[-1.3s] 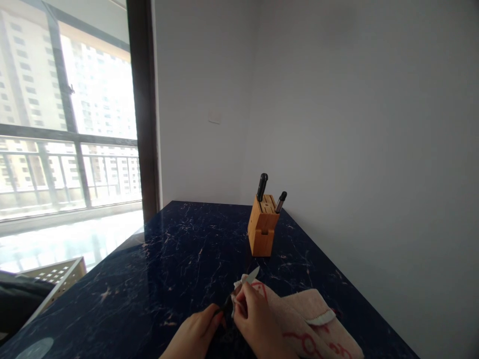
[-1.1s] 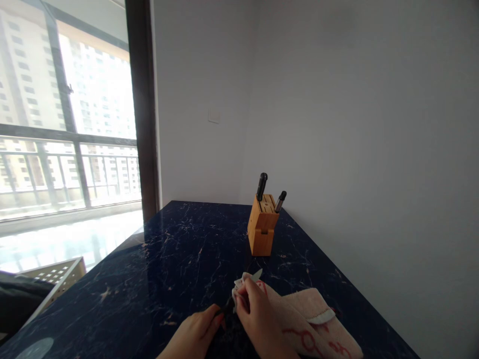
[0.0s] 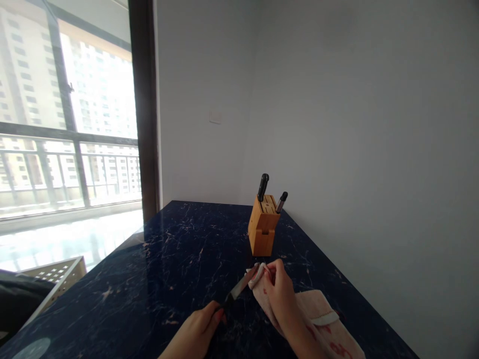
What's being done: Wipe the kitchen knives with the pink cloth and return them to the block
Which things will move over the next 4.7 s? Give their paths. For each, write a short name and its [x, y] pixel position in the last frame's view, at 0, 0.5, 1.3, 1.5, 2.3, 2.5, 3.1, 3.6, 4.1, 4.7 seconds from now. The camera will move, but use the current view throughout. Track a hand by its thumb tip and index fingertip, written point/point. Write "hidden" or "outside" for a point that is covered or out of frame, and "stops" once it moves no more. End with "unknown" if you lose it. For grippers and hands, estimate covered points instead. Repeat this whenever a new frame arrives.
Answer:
right hand: [266, 269]/[266, 272] [249, 285]/[246, 286] [243, 301]/[238, 302] [243, 300]/[238, 300] [263, 272]/[262, 275] [265, 269]/[264, 273] [263, 270]/[265, 273] [245, 290]/[242, 292] [242, 299]/[237, 299] [241, 297]/[236, 299]

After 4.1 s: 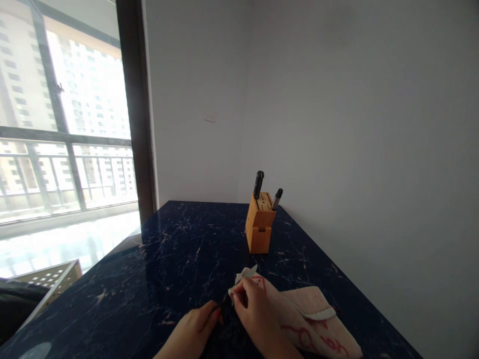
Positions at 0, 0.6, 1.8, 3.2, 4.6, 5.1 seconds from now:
right hand: [239, 297]/[233, 298] [237, 295]/[233, 298] [260, 270]/[258, 270] [238, 298]/[233, 298] [248, 280]/[245, 283] [239, 300]/[233, 298]

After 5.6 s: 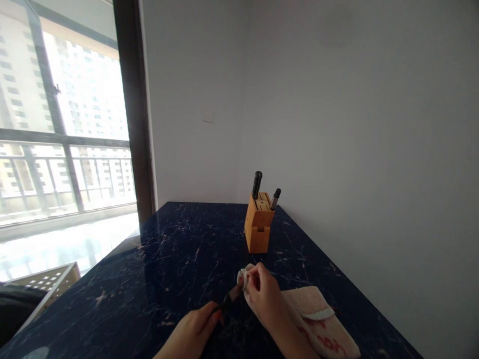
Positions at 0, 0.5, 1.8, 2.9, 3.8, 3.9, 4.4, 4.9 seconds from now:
left hand: [219, 311]/[221, 326] [219, 309]/[221, 324] [212, 293]/[219, 312] [220, 306]/[225, 309] stops
right hand: [252, 276]/[249, 279] [239, 295]/[233, 294] [262, 265]/[262, 267] [240, 293]/[234, 292] [242, 288]/[237, 290] [245, 287]/[241, 289] [244, 290]/[239, 290] [249, 281]/[244, 283]

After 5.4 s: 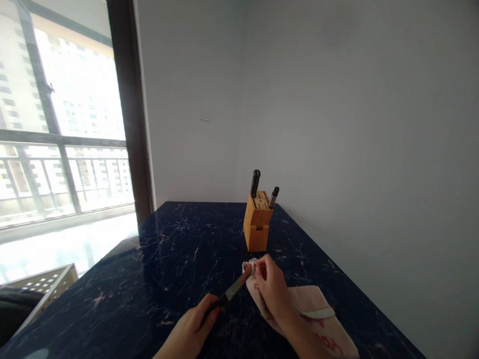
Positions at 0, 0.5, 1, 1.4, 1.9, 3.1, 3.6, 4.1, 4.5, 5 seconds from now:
right hand: [257, 266]/[256, 270] [258, 268]/[258, 270] [243, 283]/[239, 286] [241, 287]/[237, 290] [257, 268]/[255, 271] [235, 299]/[228, 298] [234, 298]/[228, 297] [235, 298]/[228, 296] stops

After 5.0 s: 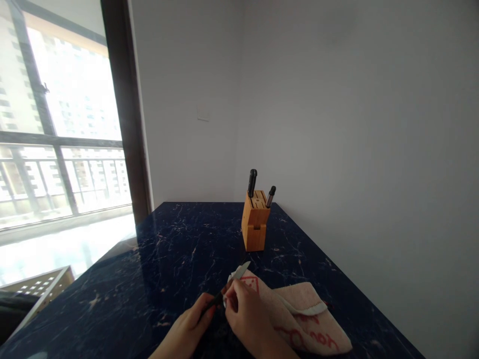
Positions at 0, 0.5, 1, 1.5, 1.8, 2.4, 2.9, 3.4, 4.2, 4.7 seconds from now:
right hand: [233, 301]/[226, 298] [250, 269]/[248, 272] [234, 293]/[228, 292] [233, 299]/[226, 297] [233, 299]/[226, 298] [245, 274]/[243, 278] [252, 265]/[252, 268] [242, 278]/[239, 280] [234, 301]/[227, 298] [245, 276]/[240, 279]

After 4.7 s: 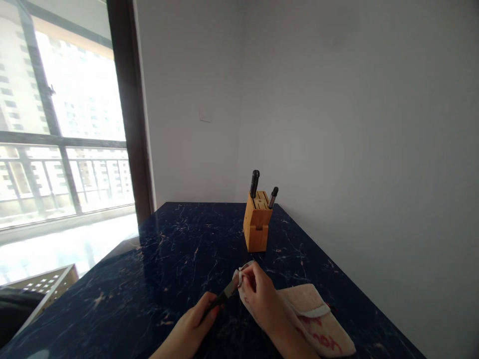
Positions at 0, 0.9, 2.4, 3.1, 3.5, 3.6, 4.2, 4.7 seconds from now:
black-handled kitchen knife: [228, 292] [224, 285] [197, 282] [196, 286] [196, 289] [202, 291] [208, 294] [210, 296]
pink cloth with red lettering: [296, 313] [295, 314] [283, 311] [284, 311] [285, 313] [283, 313] [283, 314] [291, 314]
left hand: [219, 308]/[222, 309] [216, 304]/[217, 296] [209, 289]/[216, 279] [205, 282]/[209, 286] [206, 283]/[211, 287] [211, 289]/[216, 291] [213, 292]/[220, 294] [214, 295]/[220, 298]
right hand: [248, 277]/[243, 280] [242, 285]/[236, 282] [221, 307]/[220, 297] [237, 274]/[231, 276] [238, 277]/[233, 270] [227, 289]/[224, 281] [226, 299]/[220, 292] [240, 298]/[229, 289]

